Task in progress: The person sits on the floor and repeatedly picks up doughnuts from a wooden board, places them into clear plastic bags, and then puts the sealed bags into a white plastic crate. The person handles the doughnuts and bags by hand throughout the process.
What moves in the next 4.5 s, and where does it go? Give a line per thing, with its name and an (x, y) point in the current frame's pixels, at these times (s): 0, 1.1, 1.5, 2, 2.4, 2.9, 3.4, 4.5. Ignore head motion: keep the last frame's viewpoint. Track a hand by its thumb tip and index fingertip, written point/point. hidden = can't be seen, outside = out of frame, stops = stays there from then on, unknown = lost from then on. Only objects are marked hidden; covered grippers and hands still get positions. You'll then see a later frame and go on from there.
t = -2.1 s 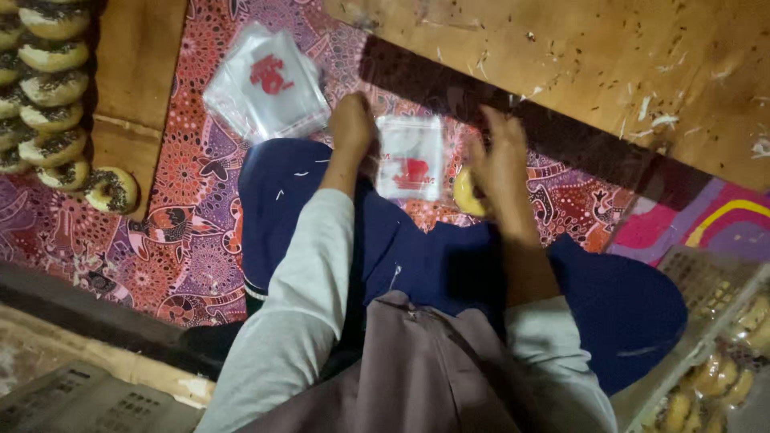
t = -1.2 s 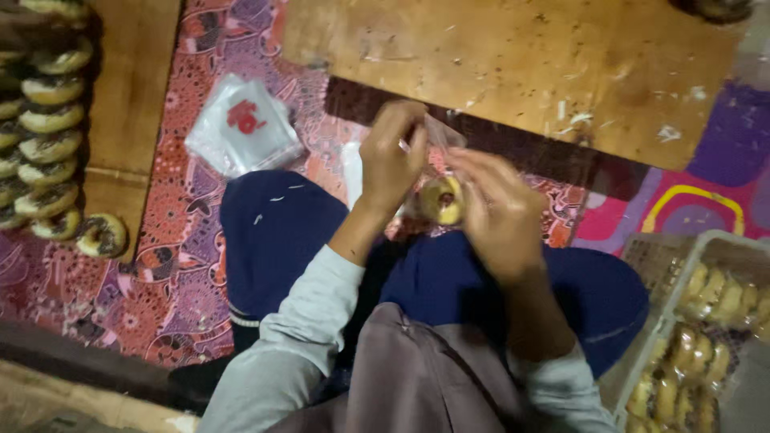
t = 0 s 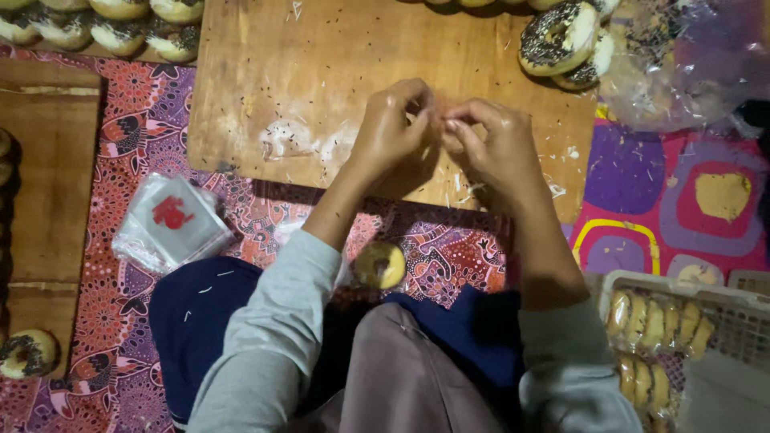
chocolate and white topped doughnut: (559, 38) (559, 38) (562, 43) (554, 49) (432, 130) (409, 175) (235, 351) (205, 398)
clear plastic bag with red logo: (438, 126) (433, 92) (431, 96) (415, 100) (428, 119) (416, 164) (257, 325) (238, 363)
left hand: (426, 105)/(429, 96) (390, 64)/(406, 64) (389, 68)/(405, 68) (380, 72)/(398, 69) (366, 90)/(397, 65) (435, 239)/(389, 198) (237, 350)/(243, 332) (195, 405)/(185, 380)
right hand: (472, 115)/(466, 107) (618, 63)/(657, 19) (601, 64)/(604, 41) (536, 94)/(577, 29) (421, 168)/(482, 113) (420, 194)/(459, 151) (276, 328)/(280, 306) (267, 373)/(261, 327)

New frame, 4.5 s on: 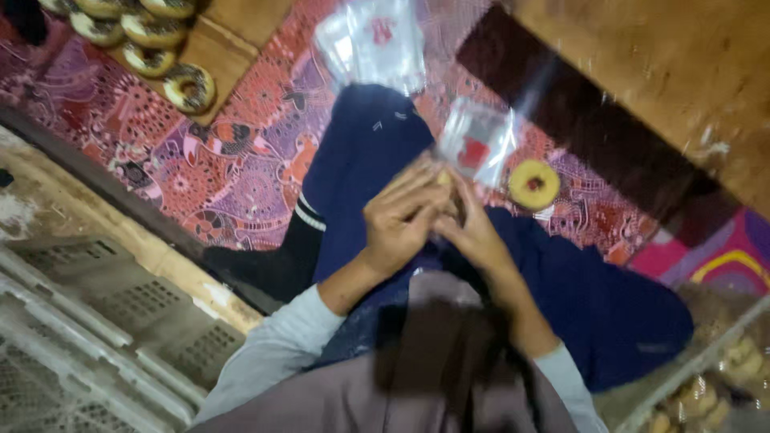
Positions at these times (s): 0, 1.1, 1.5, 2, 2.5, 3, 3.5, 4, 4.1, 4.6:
bagged yellow doughnut: (533, 184) (533, 184) (533, 184) (545, 197) (552, 183) (556, 219) outside hidden hidden hidden
chocolate and white topped doughnut: (438, 190) (409, 185) (410, 179) (545, 182) (548, 174) (549, 210) outside hidden hidden hidden
clear plastic bag with red logo: (433, 186) (409, 185) (410, 178) (546, 182) (554, 175) (557, 214) outside hidden hidden hidden
clear plastic bag with red logo: (478, 142) (478, 142) (478, 142) (478, 142) (478, 142) (478, 142) (478, 142) (496, 138) (496, 139) (555, 166)
left hand: (415, 193)/(409, 168) (378, 175)/(380, 186) (393, 194)/(390, 199) (547, 183)/(518, 166) (550, 172)/(542, 160) (570, 212)/(566, 189) (500, 131)/(498, 108) (475, 122)/(470, 117) (474, 125)/(473, 121) (537, 144)/(540, 142)
right hand: (446, 212)/(449, 172) (442, 166)/(454, 183) (467, 161)/(469, 149) (566, 187)/(569, 197) (618, 192)/(642, 177) (602, 225)/(646, 213) outside (741, 390)/(768, 389) (743, 388)/(766, 384) (756, 370)/(761, 361)

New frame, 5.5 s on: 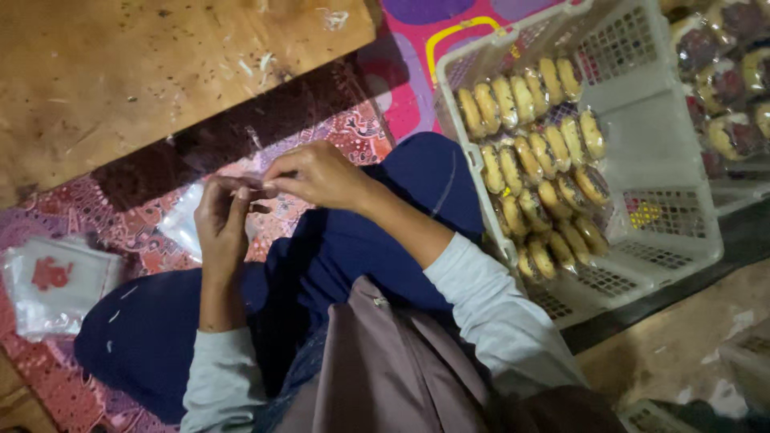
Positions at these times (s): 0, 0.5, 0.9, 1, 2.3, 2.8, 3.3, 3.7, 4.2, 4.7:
chocolate and white topped doughnut: hidden hidden hidden hidden outside (234, 76) (180, 124) (164, 181) (165, 202) (198, 342)
clear plastic bag with red logo: (250, 192) (244, 184) (263, 189) (269, 189) (214, 46) (207, 73) (148, 122) (128, 198) (154, 206) (189, 346)
left hand: (244, 184)/(245, 186) (216, 191)/(219, 186) (232, 185)/(238, 186) (239, 172)/(240, 173) (169, 38)/(184, 29) (144, 84)/(158, 28) (216, 163)/(135, 154) (163, 188)/(145, 195) (221, 237)/(203, 231) (163, 359)/(169, 344)
right hand: (279, 181)/(274, 174) (529, 89)/(533, 91) (586, 123)/(590, 119) (511, 143)/(505, 131) outside (246, 113)/(235, 30) (225, 159)/(193, 94) (204, 186)/(173, 158) (216, 199)/(179, 172) (195, 327)/(195, 313)

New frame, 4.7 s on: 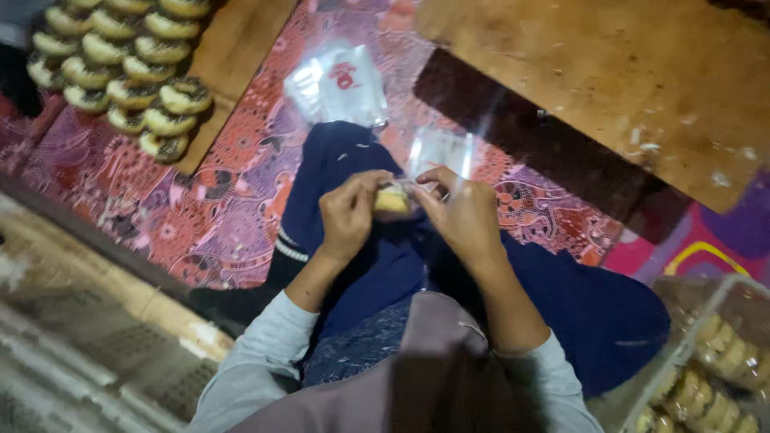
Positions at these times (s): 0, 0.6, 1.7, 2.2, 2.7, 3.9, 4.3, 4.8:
chocolate and white topped doughnut: (391, 200) (373, 210) (384, 182) (492, 214) hidden (492, 206) stops
clear plastic bag with red logo: (395, 196) (372, 206) (384, 182) (492, 214) hidden (492, 206) stops
chocolate and white topped doughnut: hidden hidden hidden hidden hidden outside (429, 11) (419, 62)
clear plastic bag with red logo: (440, 159) (440, 159) (440, 159) (446, 167) (468, 136) outside outside (423, 64)
left hand: (374, 182)/(384, 179) (348, 189)/(353, 182) (352, 187)/(349, 199) (444, 160)/(445, 143) (457, 117)/(452, 88) outside outside (443, 121)/(442, 96)
right hand: (417, 193)/(421, 185) (394, 165)/(394, 139) (417, 188)/(421, 198) (512, 180)/(523, 173) (492, 134)/(493, 124) outside (425, 43)/outside (432, 93)/(452, 47)

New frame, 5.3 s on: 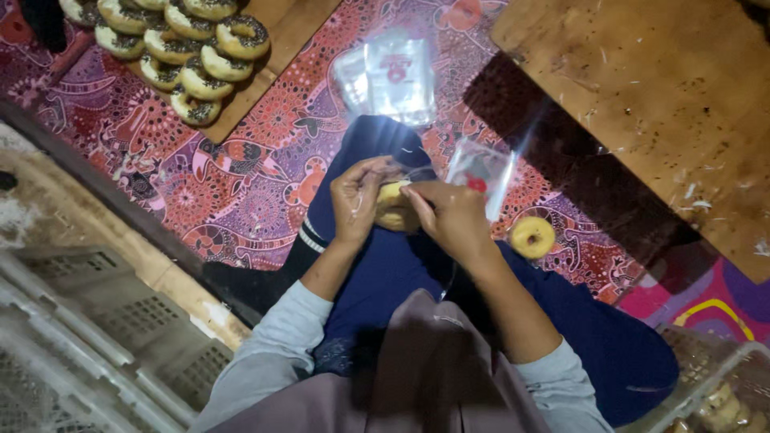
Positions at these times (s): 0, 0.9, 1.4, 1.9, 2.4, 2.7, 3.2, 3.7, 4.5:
chocolate and white topped doughnut: (532, 237) (532, 237) (532, 237) (532, 237) (533, 234) (562, 226) (647, 365) outside hidden
clear plastic bag with red logo: (532, 237) (532, 237) (532, 237) (532, 237) (533, 234) (565, 229) (647, 365) outside hidden
chocolate and white topped doughnut: (398, 204) (408, 215) (408, 201) (475, 220) (536, 225) (555, 217) (647, 360) outside hidden
clear plastic bag with red logo: (401, 196) (408, 211) (409, 200) (476, 219) (539, 225) (566, 223) (664, 368) outside hidden
left hand: (380, 168)/(390, 164) (372, 169)/(394, 169) (379, 200)/(377, 212) (457, 215)/(456, 209) (534, 226)/(518, 213) (549, 219)/(551, 213) (647, 347)/(635, 331) (468, 141)/(460, 135) (473, 149)/(464, 144)
right hand: (411, 189)/(411, 181) (441, 196)/(427, 184) (438, 200)/(444, 216) (487, 212)/(494, 204) (543, 225)/(560, 231) (553, 245)/(568, 234) (662, 383)/(681, 362) outside outside

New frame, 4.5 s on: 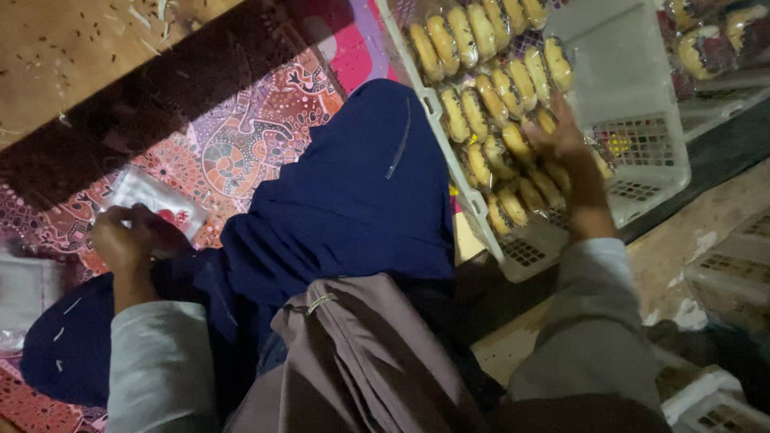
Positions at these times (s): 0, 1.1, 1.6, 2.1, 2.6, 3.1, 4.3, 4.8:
chocolate and white topped doughnut: hidden hidden hidden outside outside outside (114, 332) (111, 313)
clear plastic bag with red logo: (156, 207) (78, 206) outside outside outside outside (92, 342) (103, 317)
left hand: (138, 204)/(131, 211) (96, 204)/(76, 194) (9, 203)/outside outside outside outside (79, 327)/(61, 321) (61, 362)/(60, 345)
right hand: (519, 138)/(543, 93) (99, 202)/(48, 194) outside outside outside outside (76, 337)/(8, 348) (160, 314)/(136, 289)

